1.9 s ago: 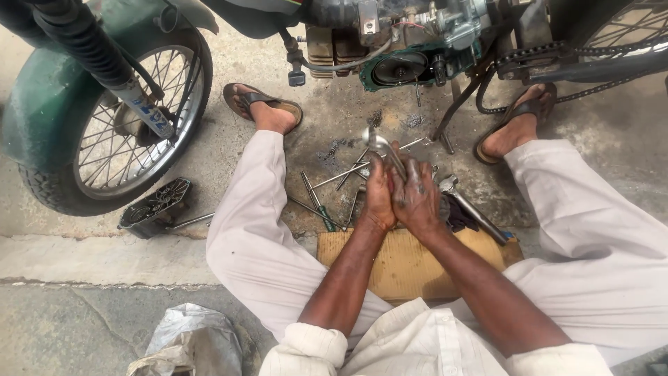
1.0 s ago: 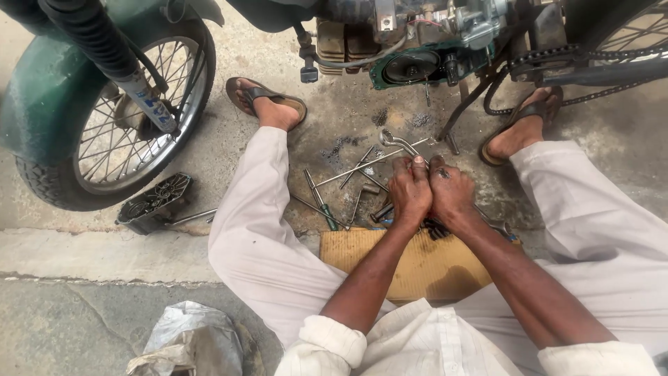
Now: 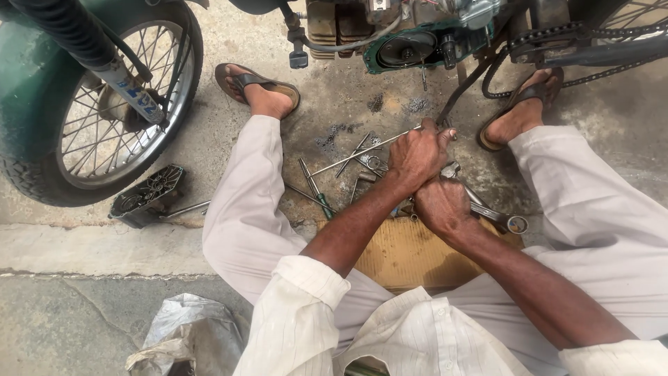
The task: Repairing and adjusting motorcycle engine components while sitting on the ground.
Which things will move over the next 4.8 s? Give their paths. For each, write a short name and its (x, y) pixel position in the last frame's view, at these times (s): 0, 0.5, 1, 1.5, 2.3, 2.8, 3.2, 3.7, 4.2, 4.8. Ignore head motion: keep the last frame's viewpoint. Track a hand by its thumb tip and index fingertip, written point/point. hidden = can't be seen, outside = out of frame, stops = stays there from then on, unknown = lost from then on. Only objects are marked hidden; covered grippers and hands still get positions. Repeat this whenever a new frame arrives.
long steel ring spanner: (444, 193) (486, 182) (519, 81) (488, 105) (481, 46) (498, 114) (508, 159) (488, 153) (509, 128) (522, 77)
red and grey checked rag: hidden hidden (311, 171) (311, 171) (311, 171) (311, 171) (349, 201) (382, 213) (402, 203) (366, 190)
left hand: (455, 135)/(433, 135) (385, 164)/(376, 151) (403, 77)/(410, 81) (388, 89)/(401, 88) (408, 72)/(421, 73) (401, 140)/(409, 137) (365, 207)/(358, 194) (406, 223)/(413, 202) (422, 205)/(427, 189) (388, 197)/(379, 155)
right hand: (425, 199)/(429, 196) (445, 181)/(454, 178) (483, 98)/(479, 83) (472, 112)/(472, 97) (455, 54)/(449, 44) (500, 98)/(493, 95) (499, 155)/(499, 152) (497, 133)/(490, 144) (574, 79)/(529, 97) (593, 46)/(615, 24)

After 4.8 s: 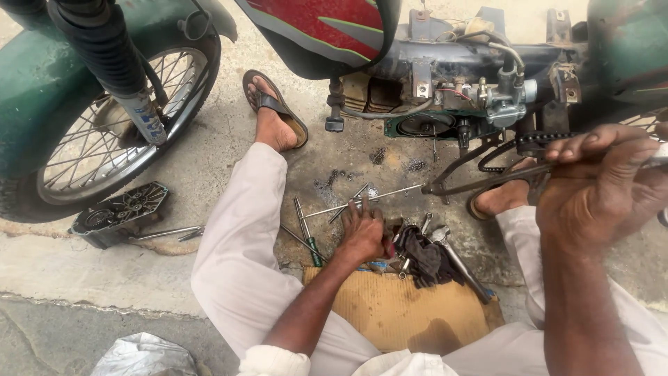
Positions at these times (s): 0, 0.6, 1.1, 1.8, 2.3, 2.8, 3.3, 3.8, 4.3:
long steel ring spanner: (548, 169) (530, 146) (531, 143) (459, 134) (377, 152) (373, 153) (381, 144) (473, 211) (398, 202)
left hand: (386, 245)/(382, 203) (418, 141)/(428, 144) (414, 139)/(420, 142) (419, 144)/(428, 145) (391, 143)/(428, 140) (419, 150)/(430, 146) (424, 146)/(439, 152) (409, 159)/(409, 156) (383, 210)/(374, 179)
right hand: (617, 159)/(633, 143) (600, 145)/(607, 138) (598, 146)/(604, 138) (445, 136)/(473, 109) (324, 179)/(325, 155) (314, 176)/(317, 157) (313, 133)/(325, 126) (555, 248)/(545, 229) (437, 187)/(410, 190)

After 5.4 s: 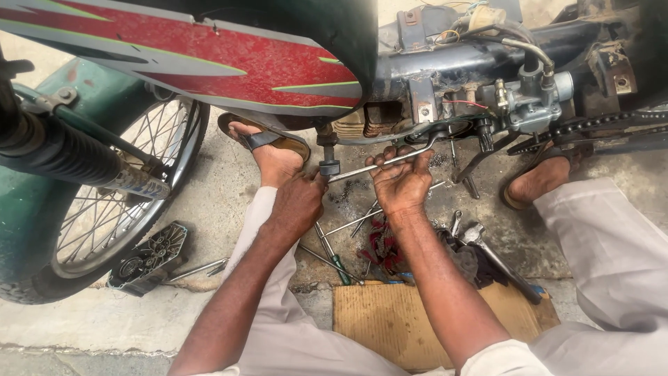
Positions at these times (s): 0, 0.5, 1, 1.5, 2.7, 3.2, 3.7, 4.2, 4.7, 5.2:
long steel ring spanner: (374, 166) (404, 181) (407, 185) (374, 173) (398, 184) (372, 181) (376, 169) stops
left hand: (319, 192)/(321, 182) (373, 201)/(375, 196) (375, 203)/(372, 202) (309, 203)/(315, 185) (376, 200)/(372, 198) (322, 207)/(320, 194) (329, 200)/(325, 191) (358, 189)/(339, 187) (359, 186)/(342, 182) (359, 188)/(343, 182)
right hand: (432, 151)/(402, 155) (446, 161)/(418, 165) (458, 165)/(428, 171) (434, 153)/(413, 159) (445, 167)/(419, 170) (435, 160)/(408, 166) (436, 152)/(406, 158) stops

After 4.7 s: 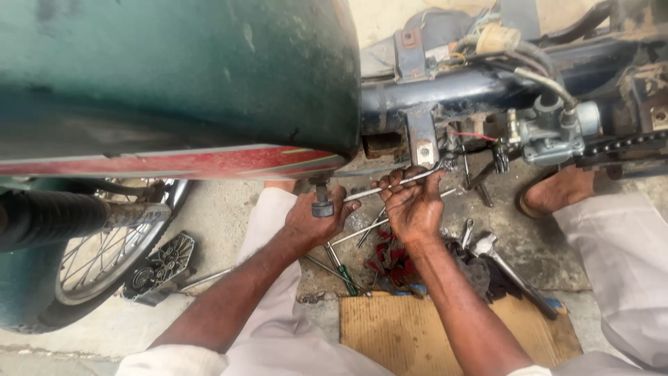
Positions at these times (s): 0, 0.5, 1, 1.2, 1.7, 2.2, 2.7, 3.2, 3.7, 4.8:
long steel ring spanner: (379, 189) (382, 186) (383, 185) (382, 186) (378, 185) (375, 196) (369, 210) (444, 199) (446, 231) (439, 275)
left hand: (358, 204)/(340, 198) (358, 205)/(341, 199) (356, 207)/(343, 194) (357, 208)/(344, 193) (353, 205)/(344, 192) (347, 213)/(340, 205) (342, 221)/(336, 217) (442, 220)/(440, 210) (448, 176)/(451, 167) (386, 224)/(392, 229)
right hand: (445, 167)/(411, 173) (444, 169)/(409, 176) (443, 171)/(403, 165) (444, 172)/(404, 165) (380, 196)/(373, 195) (340, 198)/(337, 201) (335, 214)/(330, 217) (439, 202)/(437, 196) (426, 242)/(424, 241) (468, 137)/(464, 134)

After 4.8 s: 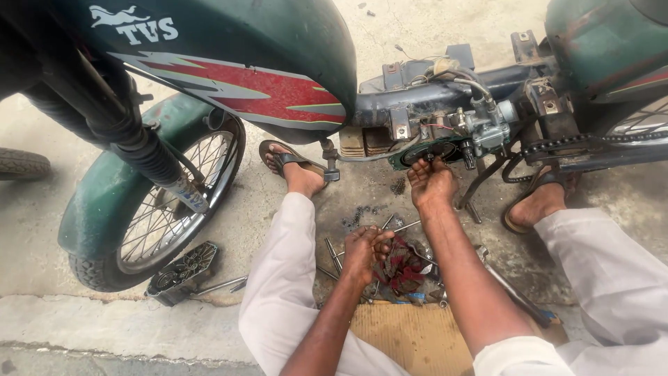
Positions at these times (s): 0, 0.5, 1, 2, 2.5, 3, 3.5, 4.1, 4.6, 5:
red and grey checked rag: (401, 268) (401, 268) (401, 268) (401, 268) (401, 268) (401, 268) (401, 266) (458, 321) (459, 313) (450, 300)
left hand: (375, 226)/(381, 230) (376, 220)/(380, 222) (376, 219)/(380, 221) (378, 221)/(383, 225) (379, 220)/(383, 224) (371, 233)/(374, 233) (403, 270)/(399, 252) (351, 278)/(340, 273) (340, 255)/(322, 237) (344, 254)/(338, 234)
right hand: (439, 158)/(435, 157) (426, 160)/(435, 157) (431, 157)/(431, 156) (425, 154)/(431, 154) (430, 159)/(420, 161) (427, 171)/(435, 163) (424, 197)/(434, 194) (449, 303)/(440, 290) (464, 286)/(464, 275) (457, 262)/(459, 243)

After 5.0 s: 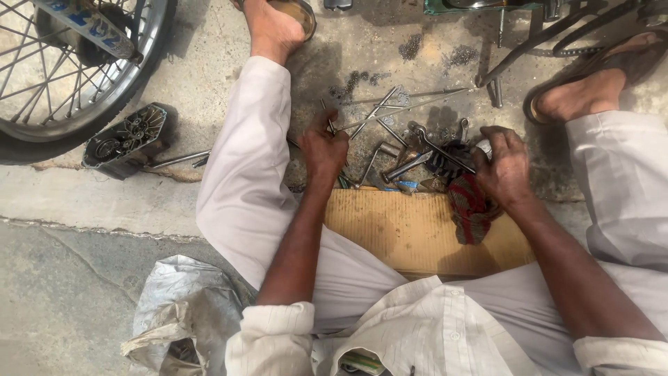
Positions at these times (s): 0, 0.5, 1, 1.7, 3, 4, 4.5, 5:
long T-handle socket wrench: (402, 98) (490, 129) (396, 119) (360, 76) (341, 58) (333, 57) stops
steel hammer: (503, 172) (503, 172) (503, 172) (501, 165) (499, 158) (526, 121) (527, 117) (523, 121)
left hand: (339, 138)/(333, 112) (446, 146)/(447, 83) (427, 124)/(429, 96) (401, 71)/(391, 67) (395, 62)/(384, 56) (390, 60)/(378, 51) stops
right hand: (472, 153)/(481, 130) (455, 131)/(452, 128) (400, 173)/(395, 158) (463, 170)/(464, 159) (476, 160)/(497, 150) (486, 138)/(520, 118) (486, 135)/(522, 117) (480, 137)/(513, 119)

